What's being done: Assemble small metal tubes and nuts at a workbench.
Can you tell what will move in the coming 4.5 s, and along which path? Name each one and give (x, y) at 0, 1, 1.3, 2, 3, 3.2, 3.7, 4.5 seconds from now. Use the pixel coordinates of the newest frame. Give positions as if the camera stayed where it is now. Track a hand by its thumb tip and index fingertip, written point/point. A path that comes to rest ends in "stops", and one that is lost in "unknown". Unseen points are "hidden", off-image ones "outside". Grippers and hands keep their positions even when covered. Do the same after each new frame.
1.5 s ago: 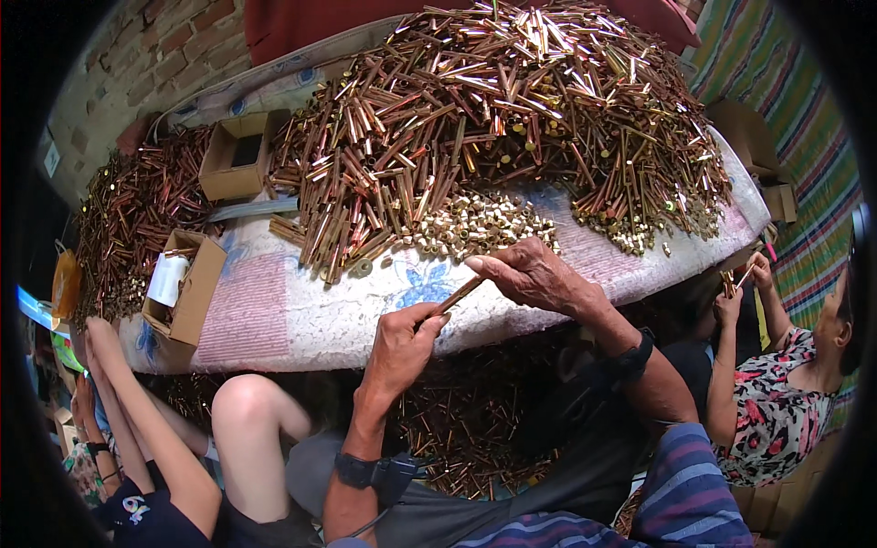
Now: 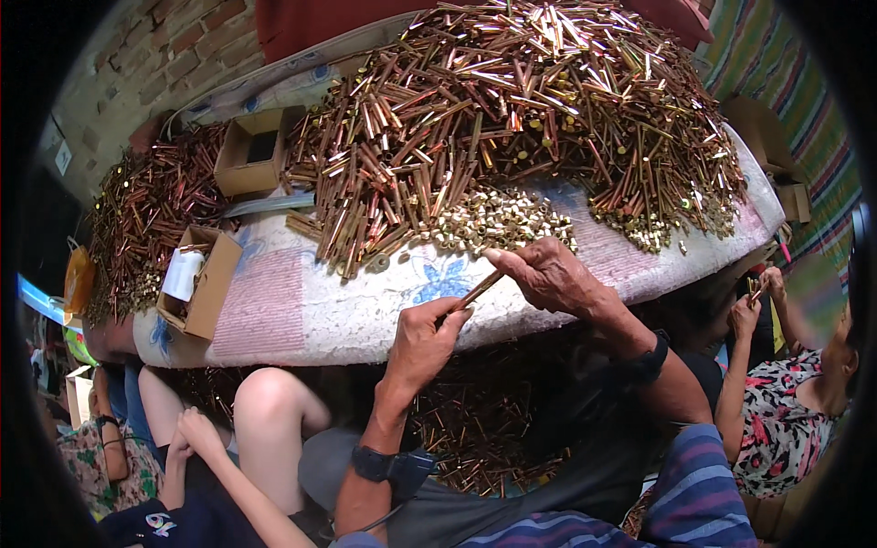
sleeved anchor bolt with nut: (478, 289) (482, 295) (499, 298) hidden hidden hidden hidden hidden
brass-coloured bolt: hidden hidden hidden (582, 161) (364, 246) (354, 247) (444, 272) (436, 268)
flat metal washer: (377, 262) (377, 262) (377, 262) (377, 262) hidden hidden (472, 225) (428, 287)
left hand: (463, 313)/(464, 311) (474, 319)/(466, 316) (486, 328)/(478, 323) (497, 357)/(493, 339) (383, 269)/(401, 287) (371, 270)/(388, 284) (448, 293)/(455, 302) (438, 290)/(445, 301)
right hand: (506, 265)/(485, 254) (499, 272)/(496, 272) (542, 209)/(556, 238) (585, 170)/(598, 170) (398, 262)/(405, 246) (388, 266)/(403, 254) (475, 223)/(470, 216) (456, 261)/(442, 258)

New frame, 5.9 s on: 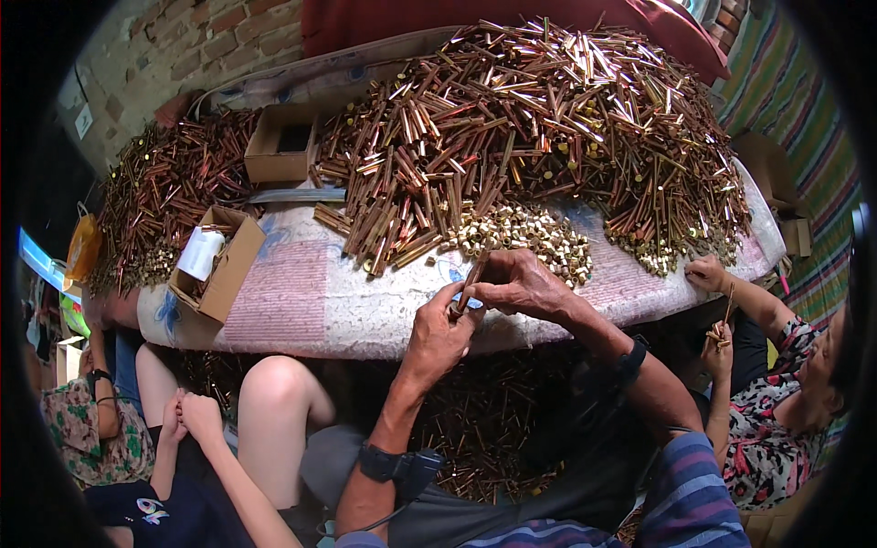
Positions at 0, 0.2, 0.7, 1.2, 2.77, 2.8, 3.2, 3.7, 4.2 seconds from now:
copper-coloured sleeve tube: (470, 284) (459, 282) (412, 254) (461, 271) (489, 289) (517, 281) (530, 278) (515, 287) (514, 294)
left hand: (476, 302)/(475, 311) (464, 300)/(466, 307) (421, 274)/(429, 286) (462, 290)/(465, 301) (504, 306)/(505, 302) (504, 309)/(502, 306) (509, 303)/(501, 306) (492, 307)/(491, 309) (492, 310)/(490, 312)
right hand: (469, 292)/(472, 289) (467, 292)/(461, 287) (431, 266)/(441, 250) (515, 266)/(505, 261) (567, 264)/(566, 256) (568, 262)/(568, 254) (567, 263)/(563, 251) (546, 274)/(549, 272) (544, 278)/(554, 285)

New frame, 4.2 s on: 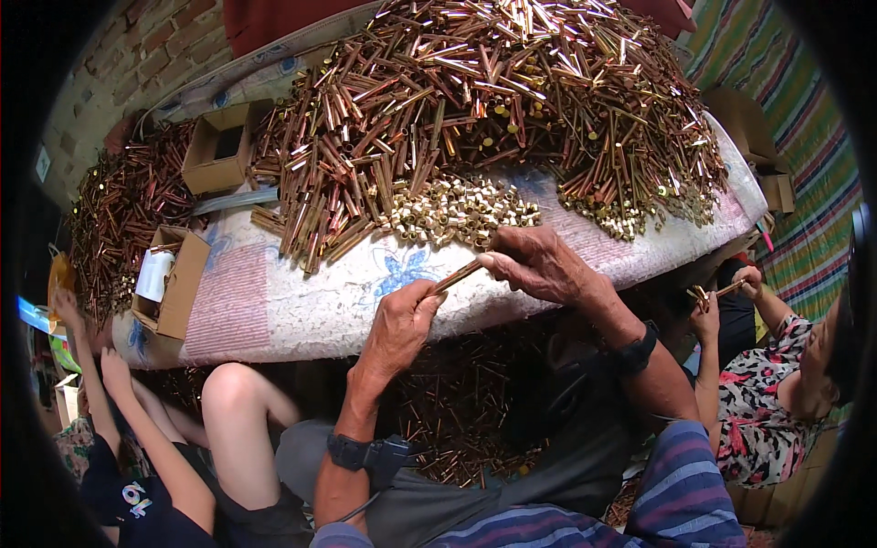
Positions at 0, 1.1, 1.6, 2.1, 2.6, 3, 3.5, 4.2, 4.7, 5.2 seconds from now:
copper-coloured sleeve tube: (456, 277) (455, 279) (452, 279) (452, 283) (469, 283) (460, 285) (458, 285) (486, 301) hidden hidden
left hand: (436, 296)/(436, 298) (437, 298)/(436, 298) (434, 297)/(433, 298) (432, 301)/(431, 300) (450, 307)/(449, 297) (447, 310)/(442, 297) (445, 311)/(442, 296) (443, 303)/(439, 288) (435, 300)/(436, 291) (435, 302)/(433, 297)
right hand: (485, 257)/(501, 262) (480, 260)/(498, 277) (478, 268)/(490, 268) (471, 261)/(495, 286) (499, 268)/(481, 249) (481, 251)/(509, 288) (480, 255)/(500, 280) (492, 264)/(519, 289) (515, 219)/(523, 224) (538, 232)/(545, 227)

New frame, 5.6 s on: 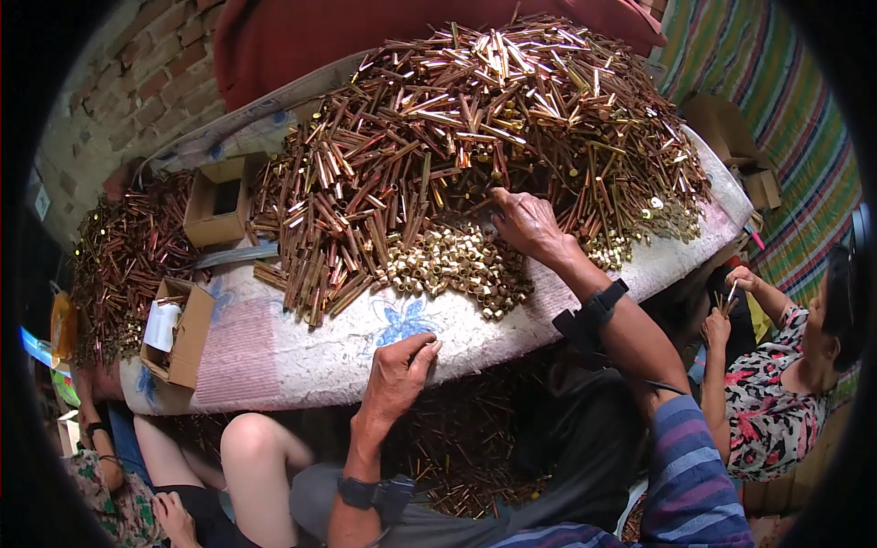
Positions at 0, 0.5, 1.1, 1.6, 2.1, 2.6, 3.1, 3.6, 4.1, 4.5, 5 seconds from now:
copper-coloured sleeve tube: hidden hidden (452, 291) (417, 313) (398, 314) (404, 313) (406, 314) (414, 316) stops
brass-coloured bolt: hidden hidden hidden hidden hidden hidden hidden (469, 213) (483, 253) (451, 313) (418, 304)
left hand: (437, 348)/(434, 342) (446, 345)/(443, 338) (434, 341)/(430, 327) (422, 327)/(427, 326) (404, 322)/(411, 327) (410, 333)/(404, 327) (412, 335)/(406, 323) (414, 338)/(400, 317) (418, 342)/(404, 319) (422, 339)/(404, 304) (406, 330)/(405, 318)
right hand: (495, 215)/(495, 195) (506, 212)/(514, 202) (452, 299)/(457, 311) (431, 347)/(437, 336) (451, 251)/(455, 249) (452, 216)/(474, 217) (449, 209)/(467, 208) (481, 222)/(498, 237) (512, 259)/(523, 274) (480, 316)/(492, 323) (490, 320)/(495, 325)

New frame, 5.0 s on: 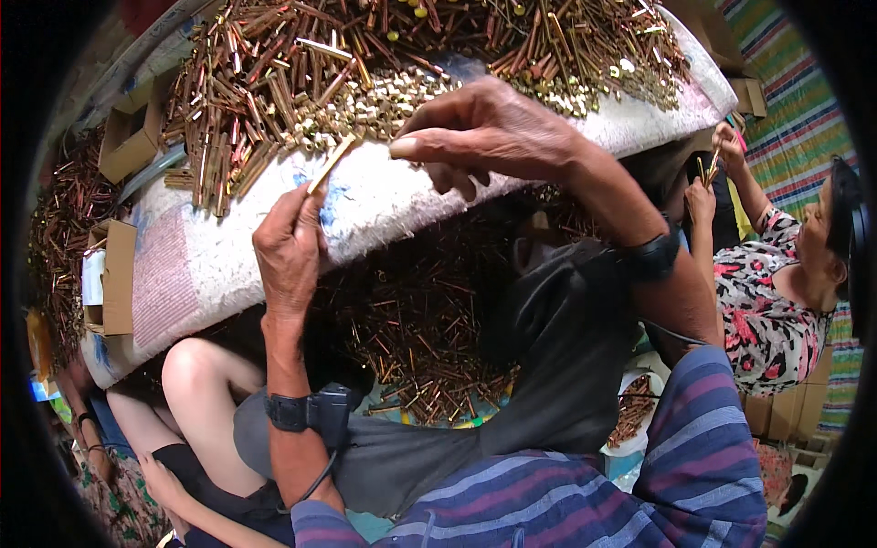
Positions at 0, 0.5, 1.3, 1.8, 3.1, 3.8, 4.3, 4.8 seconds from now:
brass-coloured bolt: (329, 166) (280, 166) (280, 232) (279, 241) (271, 244) (267, 248) (263, 249) (272, 234)
left hand: (318, 198)/(317, 185) (288, 198)/(296, 193) (289, 235)/(294, 225) (291, 238)/(296, 235) (281, 242)/(286, 235) (278, 245)/(285, 241) (276, 247)/(281, 237) (287, 236)/(293, 231)
right hand: (397, 150)/(415, 168) (516, 219)/(527, 219) (490, 215)/(501, 204) (488, 215)/(499, 204) (487, 215)/(498, 205) (485, 215)/(496, 204) (486, 216)/(496, 205) (493, 215)/(503, 204)

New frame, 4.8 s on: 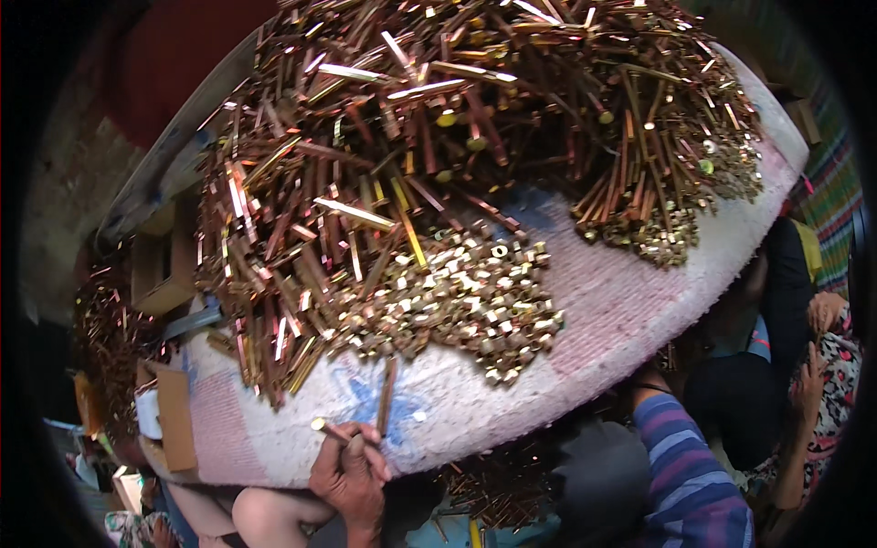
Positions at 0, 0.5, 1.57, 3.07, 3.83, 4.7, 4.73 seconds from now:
brass-coloured bolt: (334, 432) (392, 402) (392, 378) (331, 367) stops
handful of metal washers: hidden hidden hidden (488, 363) (357, 374) (377, 380) (377, 380)
left hand: (350, 436)/(357, 424) (371, 420)/(366, 409) (371, 410)/(362, 394) (331, 399)/(321, 384) stops

